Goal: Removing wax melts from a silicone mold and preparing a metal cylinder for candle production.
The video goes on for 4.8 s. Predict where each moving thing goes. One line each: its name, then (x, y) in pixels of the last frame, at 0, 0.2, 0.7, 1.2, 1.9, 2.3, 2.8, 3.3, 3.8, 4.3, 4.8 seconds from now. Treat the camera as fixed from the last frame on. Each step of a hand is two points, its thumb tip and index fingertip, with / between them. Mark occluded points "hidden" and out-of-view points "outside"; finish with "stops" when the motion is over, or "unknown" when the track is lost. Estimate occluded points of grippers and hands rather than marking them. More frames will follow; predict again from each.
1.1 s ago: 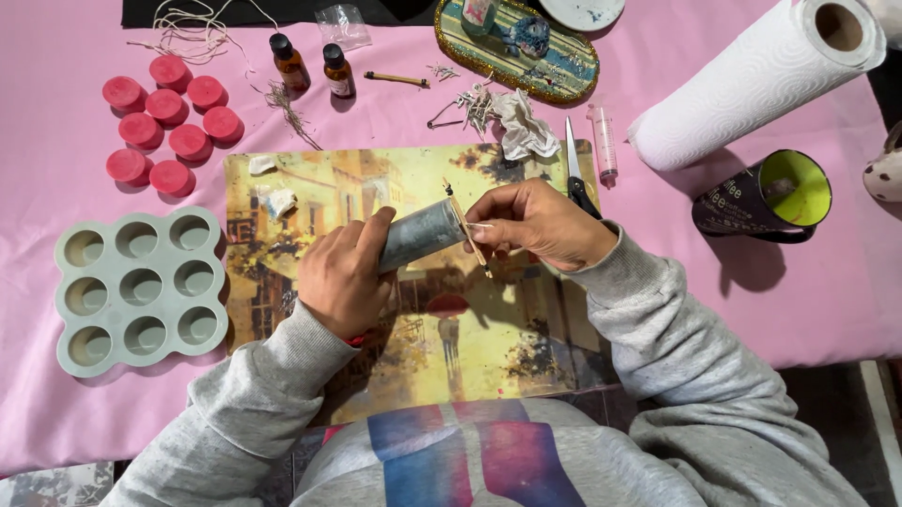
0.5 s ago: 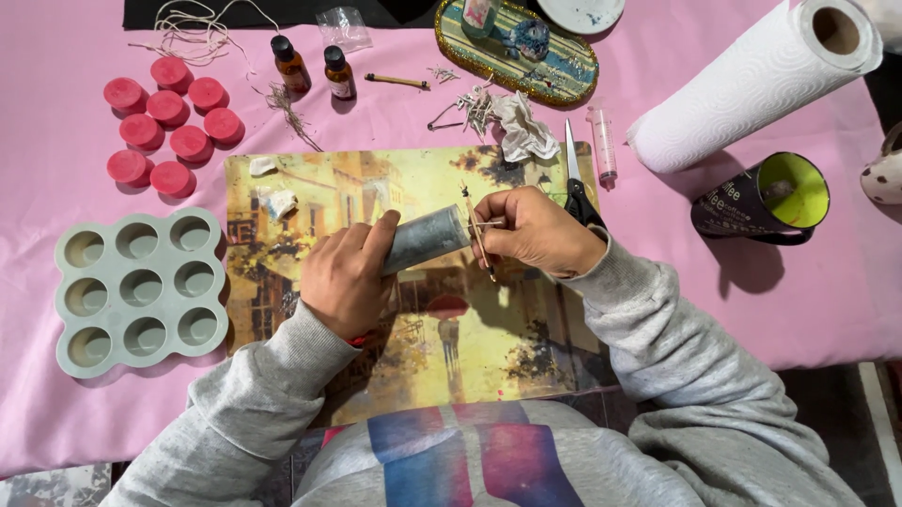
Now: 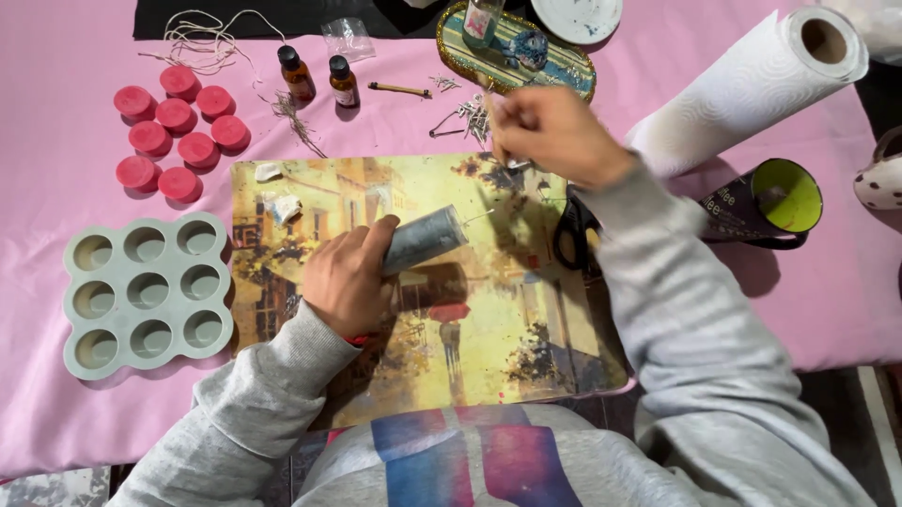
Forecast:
gray cylindrical candle mold: (400, 246) (399, 249) (405, 258) (421, 289) (426, 304) (446, 346) (449, 337) (444, 291) (444, 277) (441, 281) (432, 291)
wooden wick-holder stick: (493, 124) (433, 104) (434, 119) stops
left hand: (382, 269)/(389, 221) (386, 267)/(388, 221) (385, 268)/(392, 229) (401, 314)/(402, 275) (415, 338)/(425, 276) (437, 366)/(455, 309) (461, 376)/(457, 313) (470, 335)/(444, 288) (458, 318)/(441, 272) (457, 321)/(442, 277) (454, 339)/(434, 292)
right hand: (500, 145)/(494, 136) (446, 108)/(434, 106) (483, 241)/(480, 237) (489, 296)/(487, 290) (487, 304)/(492, 304) (514, 358)/(517, 337) (531, 325)/(530, 318) (519, 264)/(514, 261) (521, 241)/(514, 244) (521, 234)/(509, 240) (504, 236)/(498, 239)

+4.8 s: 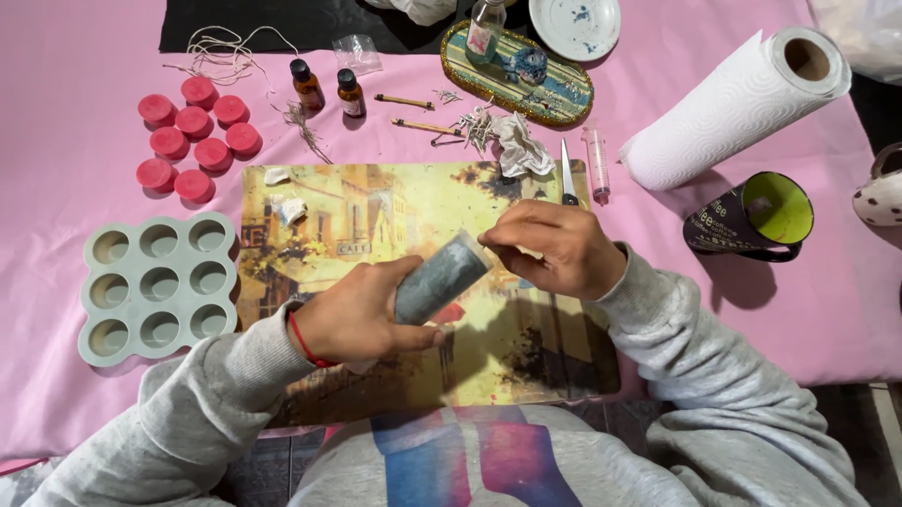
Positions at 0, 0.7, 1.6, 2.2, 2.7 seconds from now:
gray cylindrical candle mold: (423, 293) (430, 294) (428, 290) (425, 283) (441, 232)
left hand: (445, 342)/(427, 296) (442, 339)/(437, 300) (444, 341)/(437, 305) (448, 322)/(438, 307) (418, 179)/(472, 196)
right hand: (494, 239)/(487, 242) (504, 239)/(488, 245) (499, 224)/(487, 231) (488, 213)/(476, 216) (431, 315)/(422, 230)

